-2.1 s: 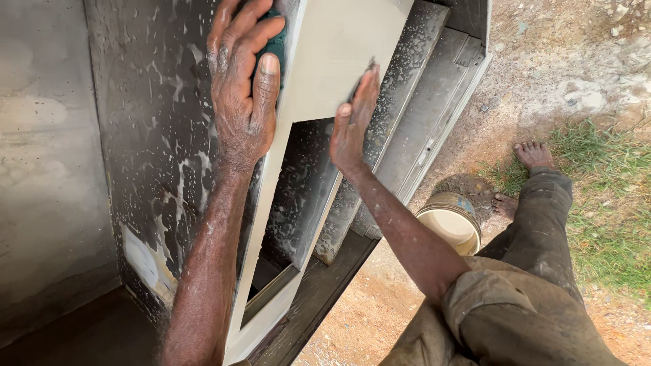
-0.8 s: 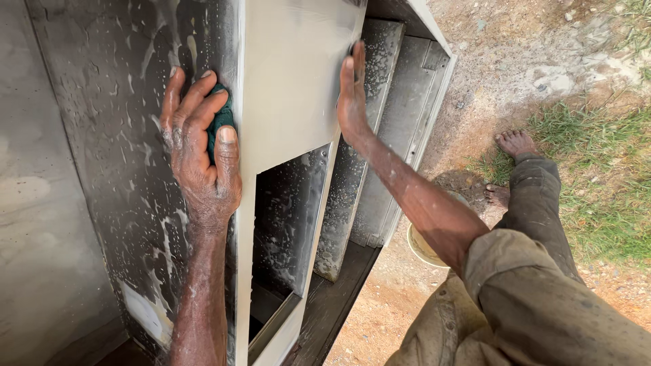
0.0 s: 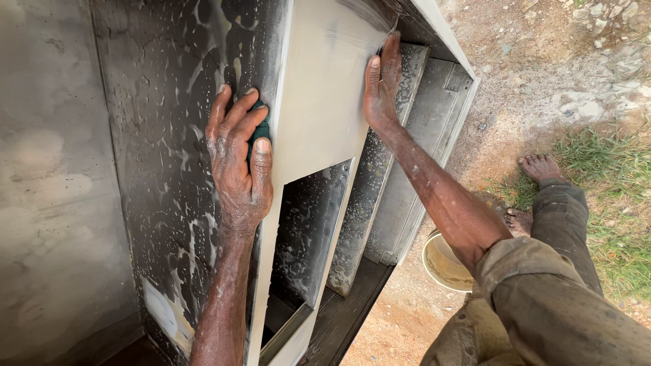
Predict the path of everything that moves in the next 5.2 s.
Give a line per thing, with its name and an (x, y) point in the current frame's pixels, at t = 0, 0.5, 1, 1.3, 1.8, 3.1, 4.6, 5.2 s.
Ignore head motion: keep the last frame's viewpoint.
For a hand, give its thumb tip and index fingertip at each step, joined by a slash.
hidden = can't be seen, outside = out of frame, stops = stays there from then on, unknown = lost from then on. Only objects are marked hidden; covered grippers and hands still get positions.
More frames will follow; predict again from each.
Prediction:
dark green cloth: (259, 127) (258, 131) (249, 135) (260, 137) (251, 149) (254, 146) (240, 147) (284, 263)
dark gray sandpaper piece: (380, 53) (340, 40) (276, 133) (326, 127) (270, 104) hidden (346, 178) (405, 230)
left hand: (264, 139)/(265, 112) (262, 140)/(264, 112) (237, 170)/(262, 118) (245, 162)/(261, 114) (237, 166)/(256, 114) (275, 151)/(263, 118) (255, 148)/(240, 122) (287, 261)/(277, 250)
right hand: (352, 57)/(371, 15) (340, 71)/(364, 33) (298, 181)/(316, 137) (314, 170)/(337, 132) (302, 150)/(315, 104) (347, 74)/(369, 31) (355, 147)/(343, 151) (399, 224)/(398, 209)

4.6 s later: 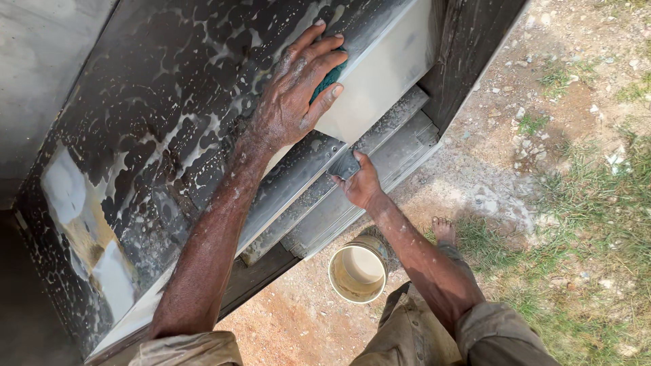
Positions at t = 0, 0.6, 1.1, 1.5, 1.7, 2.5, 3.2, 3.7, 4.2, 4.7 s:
dark green cloth: (331, 75) (283, 208) (331, 303) (356, 252) (362, 242) (327, 274) (329, 203) (333, 96) hidden hidden
dark gray sandpaper piece: (345, 165) (367, 233) (366, 284) (369, 240) (369, 232) (371, 258) (406, 248) (442, 233) (472, 239) (478, 229)
left hand: (344, 83)/(344, 53) (287, 208)/(282, 193) (326, 293)/(326, 292) (356, 249)/(355, 248) (363, 239)/(361, 239) (321, 270)/(324, 260) (233, 142)/(218, 139) (321, 130)/(330, 111) (296, 98)/(286, 85) (366, 90)/(369, 53)
right hand: (366, 141)/(353, 141) (366, 225)/(367, 214) (359, 275)/(361, 267) (366, 244)/(371, 239) (367, 232)/(371, 229) (362, 254)/(370, 250) (403, 248)/(405, 243) (445, 237)/(446, 233) (471, 234)/(469, 233) (480, 231)/(478, 234)

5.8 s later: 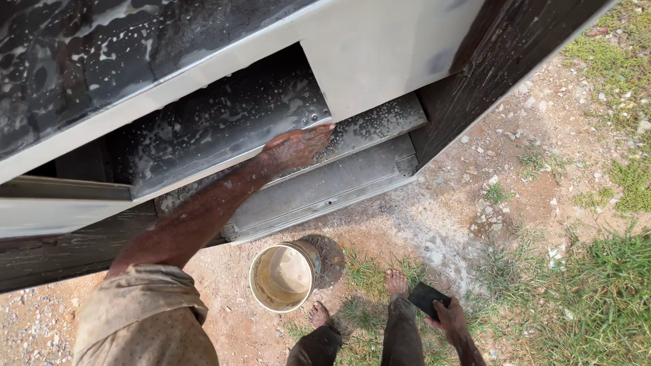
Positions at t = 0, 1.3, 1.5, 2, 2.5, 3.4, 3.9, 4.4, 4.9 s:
dark gray sandpaper piece: (428, 300) (380, 88) (365, 22) (366, 19) (359, 29) (346, 39) (340, 43) (348, 40) (357, 37)
left hand: (307, 147)/(327, 141) (311, 79)/(296, 60) (312, 81)/(299, 65) (319, 78)/(299, 61) (320, 72)/(295, 59) (313, 67)/(286, 52) (316, 64)/(292, 48) (304, 74)/(286, 60) (292, 76)/(270, 58)
right hand: (426, 294)/(428, 294) (374, 80)/(344, 57) (383, 75)/(364, 51) (381, 54)/(366, 27) (373, 57)/(358, 26) (383, 71)/(361, 46) (364, 73)/(332, 55) (364, 70)/(330, 48) (387, 67)/(349, 55)

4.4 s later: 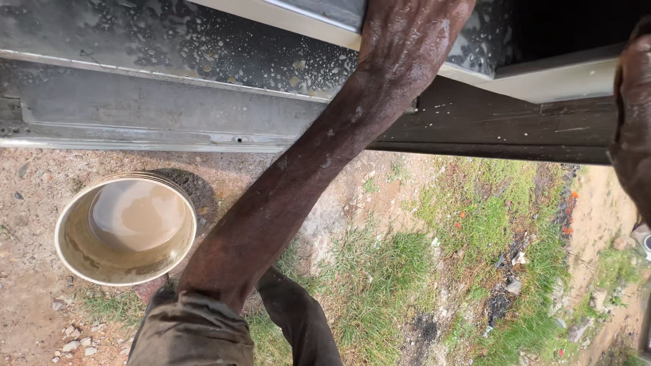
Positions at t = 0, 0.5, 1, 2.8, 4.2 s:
dark gray sandpaper piece: (573, 62) (585, 70) (646, 66) (534, 73) (573, 75)
right hand: (548, 105)/(565, 54) (562, 120)/(563, 80) (607, 113)/(629, 71) (517, 105)/(523, 73) (563, 108)/(569, 71)

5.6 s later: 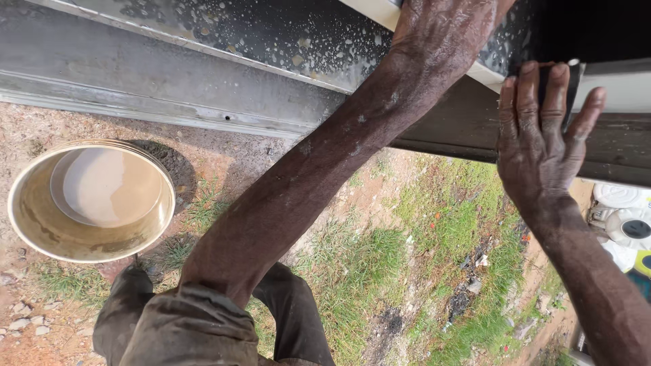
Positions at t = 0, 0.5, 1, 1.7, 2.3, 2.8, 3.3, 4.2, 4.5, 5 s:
dark gray sandpaper piece: (554, 86) (566, 88) (577, 90) (624, 72) (595, 83) (576, 87) (558, 90) (550, 99) (629, 177) outside
right hand: (537, 118)/(526, 69) (563, 119)/(568, 76) (565, 121)/(569, 77) (614, 124)/(628, 84) (559, 124)/(570, 82) (575, 105)/(582, 63) (559, 130)/(559, 89) (542, 153)/(552, 110) (638, 177)/outside outside

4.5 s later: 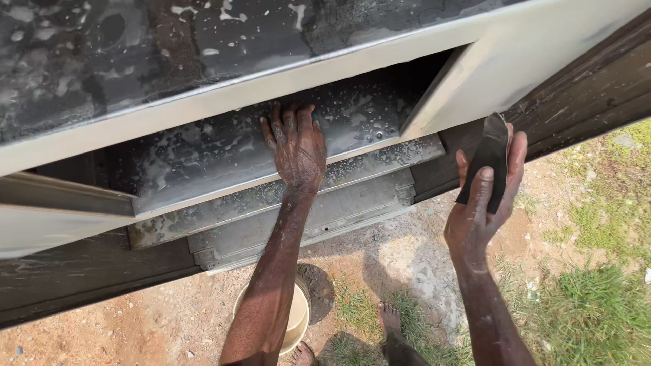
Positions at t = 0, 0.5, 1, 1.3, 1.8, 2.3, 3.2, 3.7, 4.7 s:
dark gray sandpaper piece: (487, 163) (496, 39) (487, 26) (497, 87) (518, 70) (541, 52) (527, 111) (507, 121) (474, 138)
left hand: (318, 126)/(310, 109) (330, 128)/(330, 111) (330, 128)/(331, 111) (330, 131)/(330, 114) (332, 136)/(331, 119) (330, 135)/(330, 120) (324, 137)/(323, 121) (325, 137)/(324, 122) (332, 136)/(331, 124)
right hand: (476, 165)/(508, 133) (421, 113)/(493, 67) (420, 109)/(492, 66) (448, 109)/(486, 98) (472, 99)/(512, 90) (511, 84)/(549, 77) (533, 93)/(558, 90) (511, 113)/(522, 118) (483, 127)/(497, 125)

